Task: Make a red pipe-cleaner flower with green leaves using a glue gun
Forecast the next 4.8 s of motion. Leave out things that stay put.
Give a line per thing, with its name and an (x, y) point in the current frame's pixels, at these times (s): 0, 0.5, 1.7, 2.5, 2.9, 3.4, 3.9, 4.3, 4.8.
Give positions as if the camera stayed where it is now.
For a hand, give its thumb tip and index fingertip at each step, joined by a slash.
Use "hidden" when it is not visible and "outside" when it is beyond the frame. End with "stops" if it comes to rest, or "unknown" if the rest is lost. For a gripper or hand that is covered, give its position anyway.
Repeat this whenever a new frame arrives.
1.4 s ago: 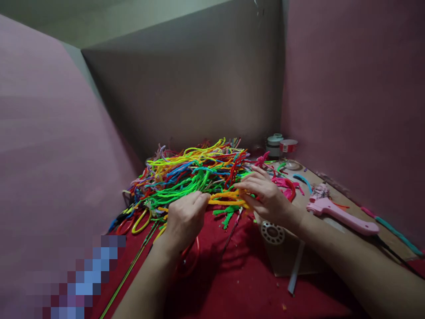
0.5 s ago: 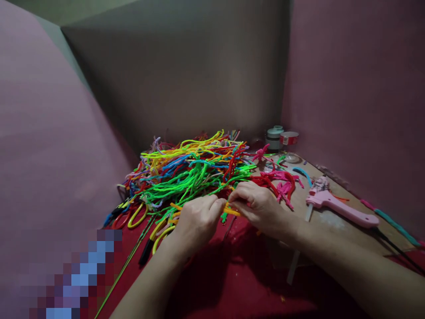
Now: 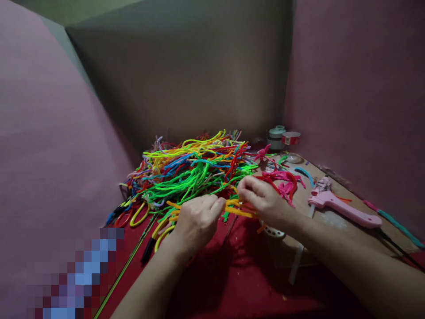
scissors with red and yellow handles: (189, 245) (189, 245) (189, 245) (190, 236) (171, 253) (210, 223) (214, 219) (215, 221) (211, 222)
bunch of orange pipe cleaners: (228, 207) (219, 194) (220, 206) (208, 202) stops
orange pipe cleaner: hidden hidden (245, 167) (214, 168) (218, 179) (215, 179) (217, 183) (216, 186) (215, 187)
left hand: (220, 206)/(222, 208) (210, 198)/(211, 195) (210, 209)/(205, 215) (186, 242)/(185, 235) (164, 258)/(170, 234) (197, 224)/(203, 203) (197, 220)/(202, 202) (198, 223)/(204, 210) (195, 227)/(204, 212)
right hand: (240, 189)/(243, 196) (244, 198)/(237, 198) (281, 153)/(284, 160) (248, 184)/(252, 180) (240, 195)/(241, 191) (240, 197)/(239, 192) (239, 202)/(242, 201) (238, 204)/(239, 204) (238, 198)/(240, 195)

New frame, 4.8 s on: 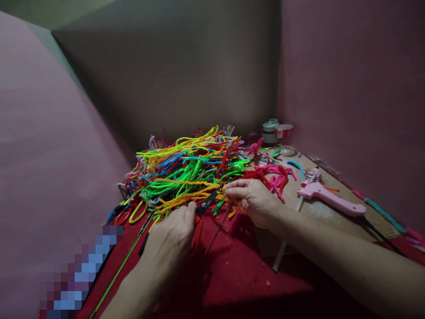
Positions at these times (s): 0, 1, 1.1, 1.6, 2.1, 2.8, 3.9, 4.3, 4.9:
scissors with red and yellow handles: (199, 216) (179, 235) (179, 235) (179, 235) (181, 234) (183, 234) (195, 226) (195, 226) (186, 222)
orange pipe cleaner: (203, 183) (176, 185) (180, 184) (211, 197) (208, 201) (209, 196) stops
left hand: (185, 222)/(195, 208) (187, 182)/(192, 185) (184, 182)/(187, 186) (211, 193)/(216, 198) (204, 190)/(206, 197) (180, 236)/(185, 230) (179, 238)/(194, 213) (175, 239)/(192, 214) (175, 234)/(186, 209)
right hand: (224, 193)/(227, 190) (220, 204)/(218, 208) (219, 205)/(222, 215) (213, 209)/(213, 214) (215, 207)/(217, 211) (220, 206)/(221, 203) (220, 210)/(215, 194) (219, 210)/(218, 182) (220, 208)/(217, 192)

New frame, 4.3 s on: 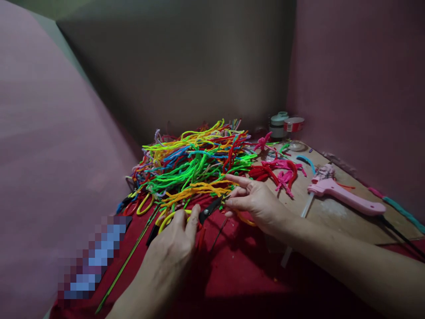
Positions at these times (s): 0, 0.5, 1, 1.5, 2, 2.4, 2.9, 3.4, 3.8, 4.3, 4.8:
scissors with red and yellow handles: (201, 220) (192, 215) (196, 216) (201, 214) (202, 216) (202, 219) (189, 227) (184, 228) (178, 229) stops
orange pipe cleaner: (218, 191) (215, 189) (218, 187) (221, 188) (221, 189) (221, 190) (225, 175) (209, 189) (198, 188) (192, 188) (189, 188)
left hand: (181, 231)/(198, 207) (181, 226)/(191, 202) (181, 226)/(197, 198) (183, 226)/(198, 201) (183, 229)/(200, 203) (184, 229)/(200, 204) (174, 233)/(191, 217) (207, 183)/(217, 186) (179, 156)/(189, 163) (166, 166)/(169, 166) (147, 166)/(154, 168)
right hand: (226, 205)/(224, 176) (226, 202)/(223, 186) (225, 202)/(224, 198) (227, 205)/(224, 197) (228, 205)/(225, 196) (227, 205)/(223, 196) (232, 187)/(230, 182) (225, 200)/(223, 203) (223, 201)/(220, 211) (226, 201)/(227, 213) (226, 200)/(226, 211)

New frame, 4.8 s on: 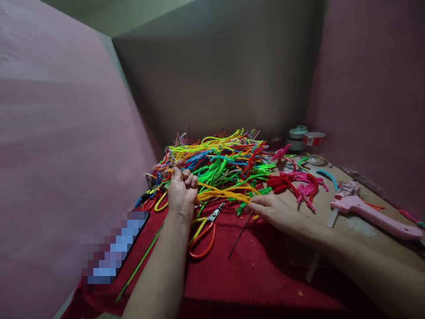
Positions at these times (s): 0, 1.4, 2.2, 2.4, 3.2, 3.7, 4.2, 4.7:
orange pipe cleaner: (212, 189) (219, 188) (216, 173) (224, 175) (272, 174) (279, 192) (258, 208) (243, 224)
left hand: (176, 165)/(182, 167) (175, 167)/(180, 165) (216, 169)/(222, 167) (229, 172)/(234, 170) (262, 191)/(260, 193) (272, 216)/(270, 227) (252, 218)/(257, 227) (206, 233)/(205, 245)
right hand: (248, 204)/(247, 216) (260, 195)/(260, 203) (266, 174)/(263, 180) (263, 176)/(255, 169) (269, 165)/(272, 167) (306, 143)/(315, 144) (271, 211)/(263, 214) (294, 225)/(285, 230)

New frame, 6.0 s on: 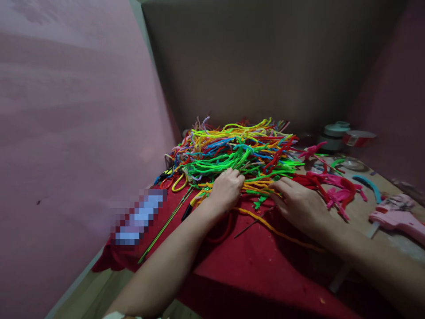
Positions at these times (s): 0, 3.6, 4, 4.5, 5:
orange pipe cleaner: hidden hidden (263, 192) (264, 185) (260, 208)
left hand: (240, 183)/(240, 186) (242, 211)/(252, 207) (248, 198)/(248, 200) (242, 186)/(244, 189) unknown
right hand: (270, 192)/(268, 188) (275, 211)/(273, 217) (283, 202)/(277, 205) (285, 190)/(282, 197) (313, 219)/(302, 224)

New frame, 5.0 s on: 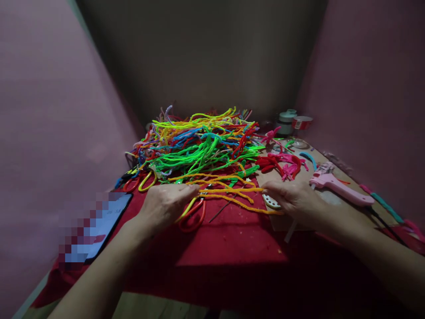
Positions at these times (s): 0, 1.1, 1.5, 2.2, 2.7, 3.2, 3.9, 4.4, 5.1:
orange pipe cleaner: (229, 191) (222, 199) stops
orange pipe cleaner: hidden hidden (225, 178) (214, 173) (226, 192) (222, 198) (227, 198) stops
orange pipe cleaner: hidden hidden hidden hidden hidden hidden (214, 167) (224, 181) (228, 197)
right hand: (272, 191)/(265, 198) (265, 206)/(262, 205) (251, 185)/(250, 186) (235, 176)/(231, 180) (280, 198)/(272, 202) (259, 198)/(259, 199) (223, 168)/(225, 176) (255, 181)/(258, 189) (243, 207)/(245, 202)

